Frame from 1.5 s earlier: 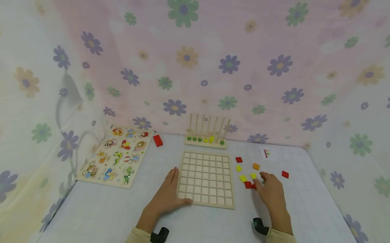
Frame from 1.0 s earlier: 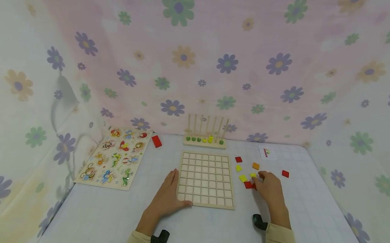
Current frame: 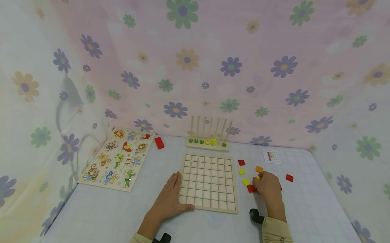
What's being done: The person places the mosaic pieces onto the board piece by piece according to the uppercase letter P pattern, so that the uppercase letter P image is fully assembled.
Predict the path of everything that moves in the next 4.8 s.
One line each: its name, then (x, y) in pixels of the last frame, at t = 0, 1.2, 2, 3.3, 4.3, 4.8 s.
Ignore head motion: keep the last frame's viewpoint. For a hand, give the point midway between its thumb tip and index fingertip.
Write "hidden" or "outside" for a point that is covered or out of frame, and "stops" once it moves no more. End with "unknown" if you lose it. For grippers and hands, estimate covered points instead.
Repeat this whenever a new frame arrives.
yellow square tile: (257, 178) (250, 171) (233, 166) (216, 165) stops
right hand: (261, 180) (252, 172) (234, 166) (217, 166) stops

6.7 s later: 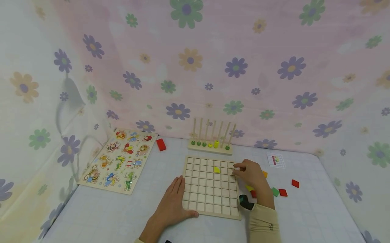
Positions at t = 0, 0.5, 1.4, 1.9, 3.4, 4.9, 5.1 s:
orange square tile: (265, 174) (265, 174) (264, 174) (263, 174) (242, 165) (209, 168) (210, 168)
right hand: (237, 170) (257, 173) (270, 177) (269, 177) (247, 169) (216, 171) (216, 171)

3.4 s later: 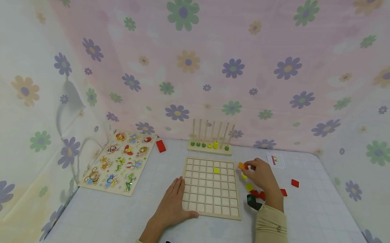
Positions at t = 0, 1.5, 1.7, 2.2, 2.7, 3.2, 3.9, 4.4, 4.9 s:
orange square tile: (241, 165) (209, 169) stops
right hand: (247, 169) (215, 171) (215, 171) (215, 171) (214, 172) (214, 172) (232, 165) (249, 167) (250, 168)

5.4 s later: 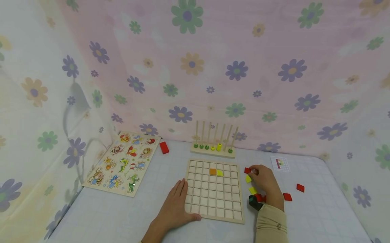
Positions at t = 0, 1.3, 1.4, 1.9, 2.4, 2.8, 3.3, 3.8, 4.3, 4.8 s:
red square tile: (247, 170) (246, 169) (246, 168) (241, 165) (233, 164) (226, 164) (221, 164) (213, 167) (211, 168) (208, 169)
right hand: (253, 173) (252, 171) (252, 170) (246, 168) (239, 167) (232, 167) (226, 168) (218, 170) (215, 172) (213, 173)

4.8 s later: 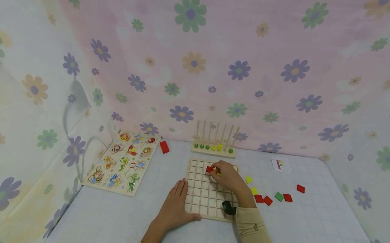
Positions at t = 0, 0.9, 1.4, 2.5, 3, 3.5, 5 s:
right hand: (213, 173) (212, 172) (211, 172) (210, 173) (210, 172) (209, 172) (225, 169)

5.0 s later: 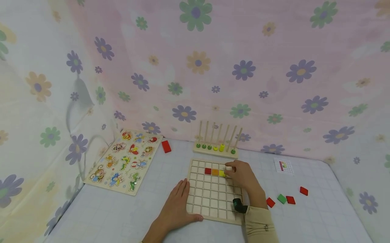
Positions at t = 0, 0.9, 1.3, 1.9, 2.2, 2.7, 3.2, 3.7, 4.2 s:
right hand: (228, 170) (264, 175) (283, 179) (300, 185) (306, 191) (310, 194) stops

